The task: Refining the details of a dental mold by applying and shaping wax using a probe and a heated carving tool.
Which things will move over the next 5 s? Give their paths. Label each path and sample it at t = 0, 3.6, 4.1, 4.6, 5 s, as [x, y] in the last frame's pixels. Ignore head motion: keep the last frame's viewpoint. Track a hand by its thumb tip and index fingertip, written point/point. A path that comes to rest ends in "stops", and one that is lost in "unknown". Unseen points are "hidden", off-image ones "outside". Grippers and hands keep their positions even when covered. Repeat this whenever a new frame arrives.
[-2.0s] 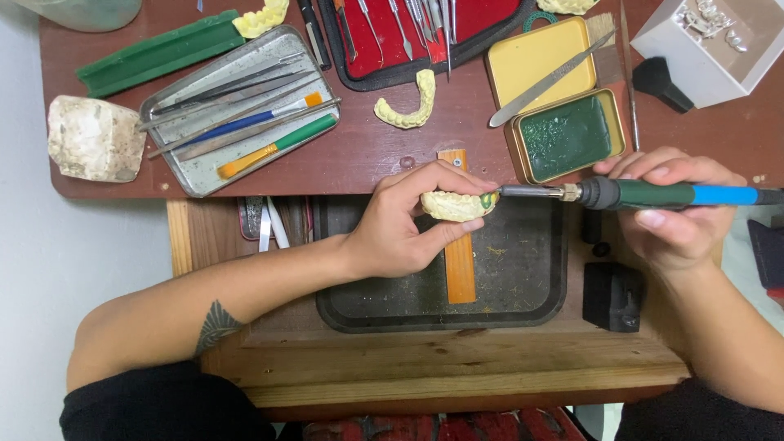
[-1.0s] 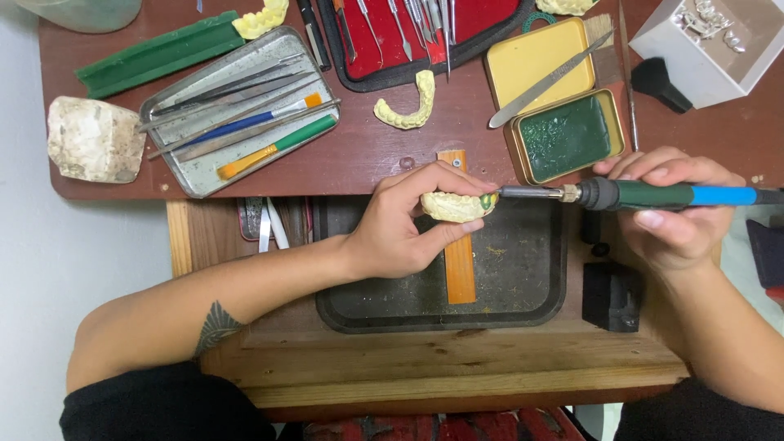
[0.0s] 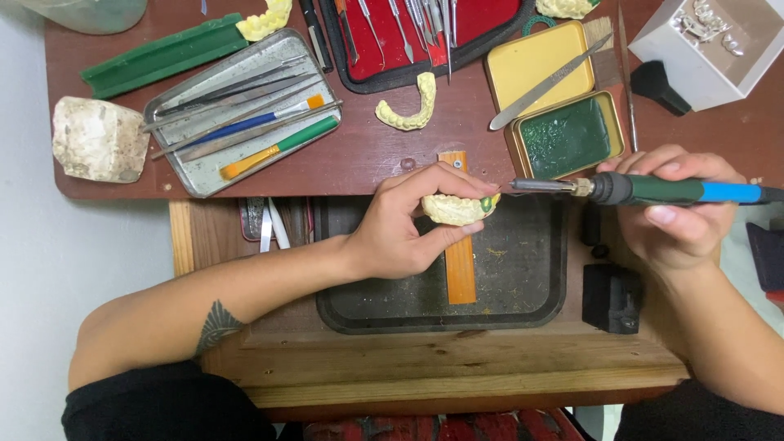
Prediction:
pale yellow dental mold with a green wax tooth: [459, 209] [443, 256] [452, 246] [465, 206] [462, 181]
left hand: [479, 227]/[480, 197] [471, 279]/[458, 228] [478, 269]/[469, 222] [478, 226]/[483, 192] [473, 202]/[480, 172]

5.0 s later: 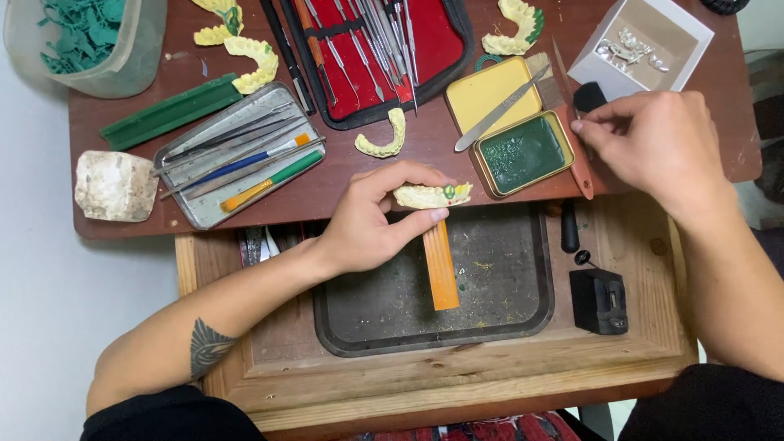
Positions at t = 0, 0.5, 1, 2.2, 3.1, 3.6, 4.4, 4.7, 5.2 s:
pale yellow dental mold with a green wax tooth: [431, 196] [428, 204] [433, 205] [436, 218] [434, 224] [435, 227] [436, 229] [431, 227] [426, 232]
thin metal needle file: [571, 102] [631, 66] [440, 188] [435, 199] [425, 208] [431, 211] [427, 213] [440, 204] [424, 213]
left hand: [443, 214]/[445, 187] [438, 223]/[440, 196] [442, 224]/[453, 194] [447, 230]/[453, 210] [444, 236]/[452, 219] [446, 240]/[452, 224] [448, 245]/[455, 222] [446, 247]/[449, 224] [433, 256]/[443, 238]
right hand: [580, 122]/[592, 121] [679, 109]/[681, 103] [515, 211]/[516, 201] [521, 205]/[519, 204] [515, 207]/[513, 206] [513, 205]/[510, 207] [519, 203]/[519, 203] [531, 194]/[534, 196] [506, 210]/[502, 207]

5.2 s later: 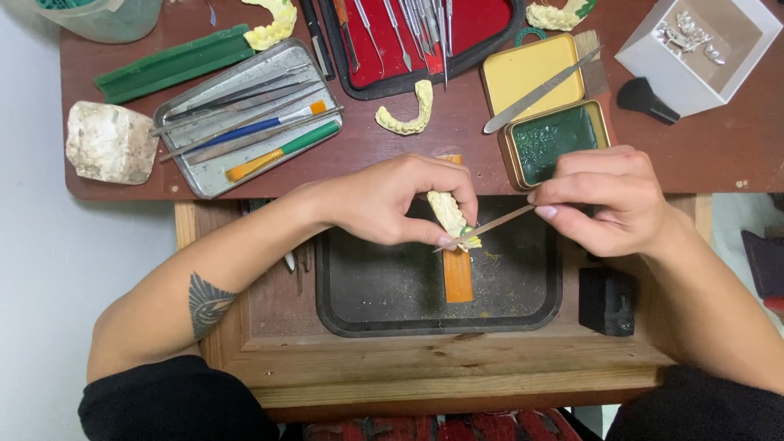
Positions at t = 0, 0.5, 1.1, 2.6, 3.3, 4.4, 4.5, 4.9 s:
pale yellow dental mold with a green wax tooth: [452, 219] [453, 224] [454, 228] [449, 186] [457, 229] [461, 231] stops
thin metal needle file: [512, 216] [519, 213] [524, 215] [563, 184] [567, 221] [549, 222] [552, 228] [550, 220]
left hand: [457, 246]/[470, 228] [452, 252]/[464, 233] [450, 253]/[461, 233] [475, 204]/[456, 175] [487, 239]/[461, 204] [490, 241]/[470, 208] [489, 241]/[470, 208] [493, 244]/[476, 210]
right hand: [542, 202]/[536, 199] [538, 203]/[532, 199] [544, 200]/[543, 202] [607, 193]/[614, 182] [606, 234]/[621, 220] [576, 241]/[588, 227] [580, 248]/[592, 232] [584, 238]/[597, 222]

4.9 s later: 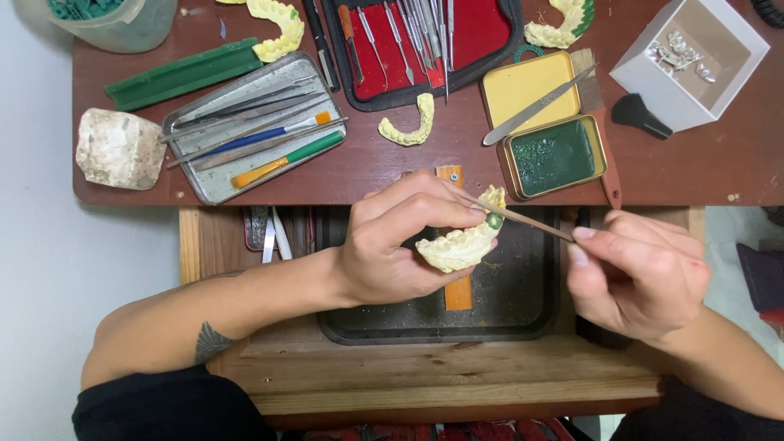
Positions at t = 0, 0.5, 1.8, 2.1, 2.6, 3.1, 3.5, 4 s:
pale yellow dental mold with a green wax tooth: [466, 243] [463, 239] [471, 248] [467, 243] [473, 250] [480, 264] [480, 268] [478, 270]
thin metal needle file: [548, 229] [547, 236] [542, 253] [551, 257] [550, 265] [576, 258] [552, 265] [543, 268]
left hand: [493, 251]/[477, 218] [491, 254]/[475, 217] [487, 268]/[492, 241] [482, 265]/[487, 239] [482, 271]/[494, 246] [478, 285]/[497, 260] [463, 276]/[498, 261] [464, 282]/[492, 273]
right hand: [581, 247]/[594, 232] [581, 255]/[594, 240] [581, 261]/[592, 250] [584, 261]/[595, 251] [579, 265]/[590, 255] [607, 258]/[619, 251] [588, 262]/[598, 252] [574, 268]/[584, 258]

